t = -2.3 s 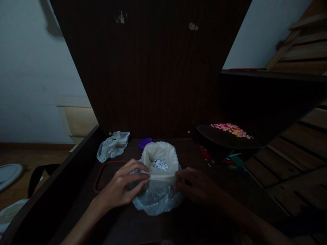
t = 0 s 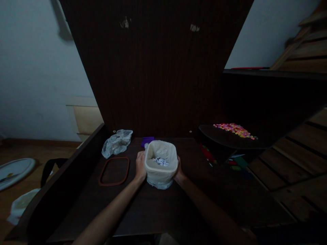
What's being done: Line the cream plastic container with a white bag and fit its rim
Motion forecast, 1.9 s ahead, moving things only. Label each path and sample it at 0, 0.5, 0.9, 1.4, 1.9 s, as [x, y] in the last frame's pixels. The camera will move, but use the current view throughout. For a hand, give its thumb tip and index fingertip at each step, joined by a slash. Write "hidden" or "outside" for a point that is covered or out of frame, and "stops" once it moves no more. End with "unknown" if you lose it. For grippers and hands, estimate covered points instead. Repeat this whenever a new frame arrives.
reddish-brown square rim: [114, 171] [116, 171] [115, 167] [160, 156] [162, 155]
left hand: [147, 153]/[150, 155] [118, 182]/[119, 172] [108, 183]/[111, 179] [149, 170]/[159, 167] [156, 173]/[161, 166]
right hand: [174, 153]/[162, 152] [189, 145]/[185, 146] [187, 140]/[183, 142] [173, 143]/[169, 137] [170, 145]/[165, 141]

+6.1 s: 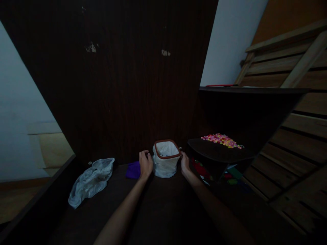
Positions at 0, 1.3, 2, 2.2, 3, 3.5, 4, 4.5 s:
white plastic liner bag: [166, 160] [162, 167] stops
left hand: [147, 154]/[149, 152] [130, 218]/[135, 199] [131, 221]/[136, 200] [131, 221]/[136, 200] unknown
right hand: [180, 149]/[177, 150] [157, 211]/[152, 196] [157, 211]/[151, 196] [157, 211]/[152, 196] [157, 212]/[152, 196] [157, 212]/[152, 197] [162, 168]/[158, 157] [167, 162]/[166, 162]

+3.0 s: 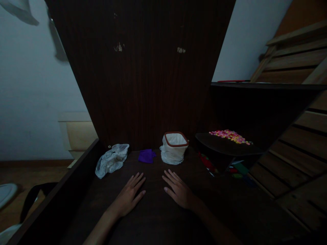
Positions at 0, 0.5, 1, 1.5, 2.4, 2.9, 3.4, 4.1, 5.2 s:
cream plastic container: [174, 148] [174, 148] [174, 148] [173, 150] [160, 173] [146, 189] [145, 188] [147, 193] hidden
white plastic liner bag: [173, 150] [173, 150] [173, 150] [171, 151] [157, 175] [146, 187] [145, 184] [147, 191] hidden
reddish-brown square rim: [176, 139] [176, 139] [176, 139] [177, 140] [165, 159] [149, 177] [148, 181] [147, 179] [146, 173]
right hand: [165, 189]/[161, 177] [165, 189]/[161, 178] [171, 154]/[168, 145] [176, 150]/[174, 150] [164, 174]/[159, 175] [143, 199]/[144, 199] [142, 205]/[144, 205] [154, 204]/[146, 159] [153, 194]/[149, 161]

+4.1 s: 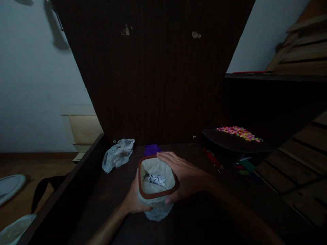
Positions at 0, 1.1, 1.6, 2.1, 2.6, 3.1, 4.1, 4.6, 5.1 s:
reddish-brown square rim: [158, 176] [158, 169] [188, 153] [196, 178] [193, 178] stops
right hand: [166, 201]/[156, 156] [165, 192]/[158, 157] [193, 179]/[185, 143] [207, 201]/[192, 171] [204, 202]/[189, 169] [182, 192]/[176, 173] [176, 192]/[173, 176] [175, 201]/[179, 200] [170, 215]/[156, 212]

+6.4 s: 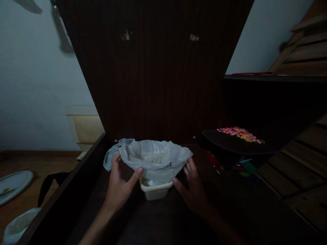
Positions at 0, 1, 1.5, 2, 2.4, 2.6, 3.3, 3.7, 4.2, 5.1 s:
white plastic liner bag: [155, 160] [155, 158] [155, 149] [158, 148] [162, 142] [164, 141] [167, 150] [169, 151] [171, 154] [170, 156]
left hand: [141, 167]/[126, 150] [135, 150]/[133, 166] unknown
right hand: [173, 180]/[184, 155] [175, 148]/[175, 165] [166, 141]/[163, 137] [154, 133]/[156, 123] [162, 122]/[165, 118] [170, 116]/[171, 115] [177, 141]/[173, 138] [195, 148]/[194, 138] [183, 156]/[182, 154] [174, 157]/[175, 150]

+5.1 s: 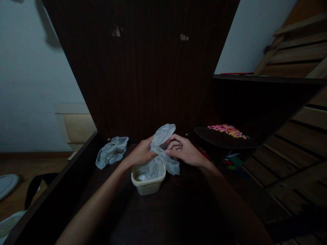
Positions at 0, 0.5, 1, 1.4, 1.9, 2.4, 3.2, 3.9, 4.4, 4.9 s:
white plastic liner bag: [161, 152] [162, 150] [165, 150] [158, 158] [158, 151] [160, 148] [173, 169] [162, 171] [162, 169] [160, 160]
left hand: [161, 153]/[165, 142] [157, 153]/[164, 146] [157, 150]/[162, 147] [160, 149]/[163, 143] [163, 155]/[162, 148] [159, 149]/[160, 151] [157, 149]/[153, 147] [168, 171]/[159, 157] [151, 173]/[157, 165] [164, 165]/[153, 157]
right hand: [165, 152]/[166, 146] [166, 146]/[165, 147] [182, 142]/[181, 135] [163, 149]/[144, 137] [165, 142]/[158, 140] [176, 144]/[167, 143] [158, 148]/[149, 139] [153, 148]/[149, 142] [157, 146]/[152, 141] [157, 146]/[158, 141]

